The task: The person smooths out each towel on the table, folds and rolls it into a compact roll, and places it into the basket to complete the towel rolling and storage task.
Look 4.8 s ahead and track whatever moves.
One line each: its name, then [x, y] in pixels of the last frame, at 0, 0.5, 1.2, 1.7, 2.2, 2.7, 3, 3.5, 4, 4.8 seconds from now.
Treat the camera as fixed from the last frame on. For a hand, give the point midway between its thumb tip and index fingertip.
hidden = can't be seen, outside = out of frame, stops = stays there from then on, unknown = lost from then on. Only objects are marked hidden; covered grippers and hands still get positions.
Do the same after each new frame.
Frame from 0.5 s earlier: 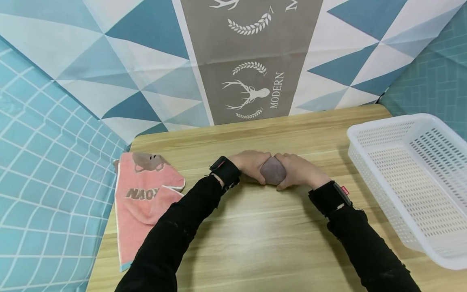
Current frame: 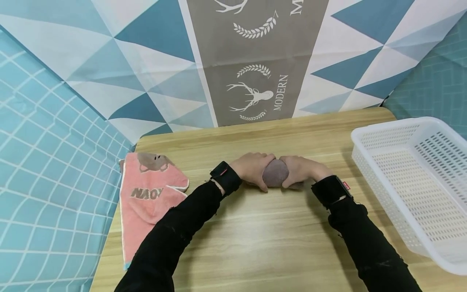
gray-purple towel: [275, 174] [277, 177] [298, 184] [398, 194] outside outside outside outside outside [451, 240]
left hand: [269, 177] [267, 179] [287, 174] [361, 173] [436, 183] [460, 201] [463, 201] [449, 211] [450, 222] [387, 158]
right hand: [279, 179] [280, 181] [301, 179] [380, 178] [450, 185] outside [466, 204] [460, 213] [458, 218] [392, 170]

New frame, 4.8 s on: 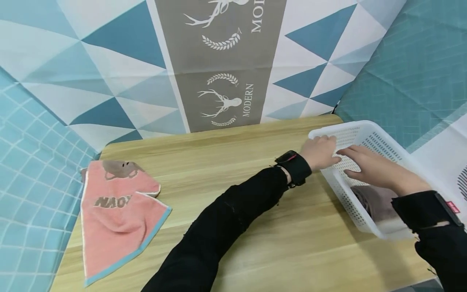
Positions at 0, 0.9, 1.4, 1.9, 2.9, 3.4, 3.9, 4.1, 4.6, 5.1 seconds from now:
pink bear towel: [117, 213] [117, 213] [117, 213] [116, 206] [158, 192] [156, 188] [158, 187] [164, 174] [179, 168] [189, 168]
left hand: [335, 153] [218, 168] [181, 174] [160, 181] [191, 186] [181, 184] [184, 187] [173, 186] [151, 181] [135, 169]
right hand: [339, 163] [255, 184] [237, 187] [223, 185] [201, 183] [191, 184] [195, 170] [196, 172] [211, 162] [226, 148]

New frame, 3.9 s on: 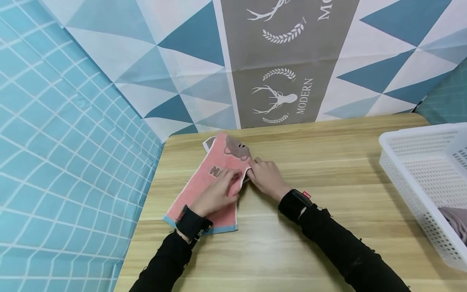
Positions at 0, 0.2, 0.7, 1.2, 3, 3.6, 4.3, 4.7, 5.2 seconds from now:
pink bear towel: [211, 180] [216, 168] [230, 164] [241, 165] [253, 196] [251, 189] [250, 188] [249, 185] [244, 179]
left hand: [235, 184] [225, 181] [207, 176] [194, 163] [181, 210] [184, 210] [176, 212] [170, 211] [165, 179]
right hand: [246, 167] [247, 169] [262, 160] [279, 148] unknown

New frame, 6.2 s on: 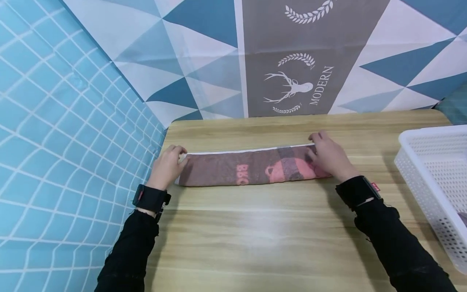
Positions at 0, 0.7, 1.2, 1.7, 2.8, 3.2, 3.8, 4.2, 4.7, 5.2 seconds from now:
pink bear towel: [255, 167] [255, 171] [257, 163] [261, 164] [263, 165] [264, 164] [270, 163] [270, 163] [269, 167] [271, 167]
left hand: [180, 157] [175, 182] [181, 180] [195, 185] [188, 183] [194, 181] [205, 179] [203, 180] [202, 179] [205, 176]
right hand: [307, 144] [240, 164] [208, 168] [187, 160] [186, 162] [195, 164] [202, 162] [199, 160] [204, 157] [207, 156]

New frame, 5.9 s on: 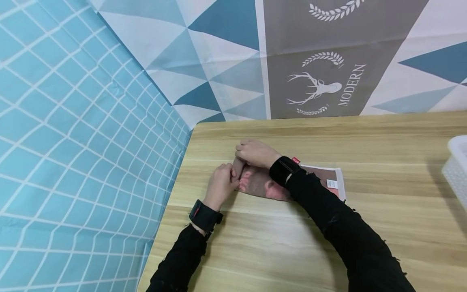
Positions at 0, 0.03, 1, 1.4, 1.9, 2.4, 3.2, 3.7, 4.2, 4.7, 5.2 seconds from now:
pink bear towel: [274, 187] [274, 187] [268, 185] [265, 187] stops
left hand: [231, 180] [232, 180] [232, 181] [233, 183] [233, 181] [241, 179] [241, 180] [240, 176] [247, 179] [244, 174] [244, 176]
right hand: [239, 157] [239, 158] [232, 158] [233, 161] [241, 163] [244, 159] [241, 161] [246, 157] [251, 160] [252, 162] [254, 163]

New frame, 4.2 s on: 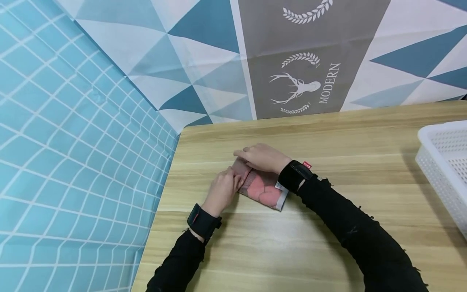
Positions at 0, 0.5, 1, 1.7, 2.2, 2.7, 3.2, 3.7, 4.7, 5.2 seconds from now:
pink bear towel: [253, 183] [251, 184] [251, 183] [251, 180] [252, 180] [249, 179] [248, 171] [250, 178] [263, 169] [311, 157]
left hand: [234, 179] [231, 174] [232, 176] [237, 177] [240, 182] [239, 177] [238, 171] [242, 179] [265, 172] [311, 161]
right hand: [237, 160] [238, 162] [241, 163] [249, 170] [245, 168] [252, 173] [251, 169] [253, 181] [259, 165] [309, 155]

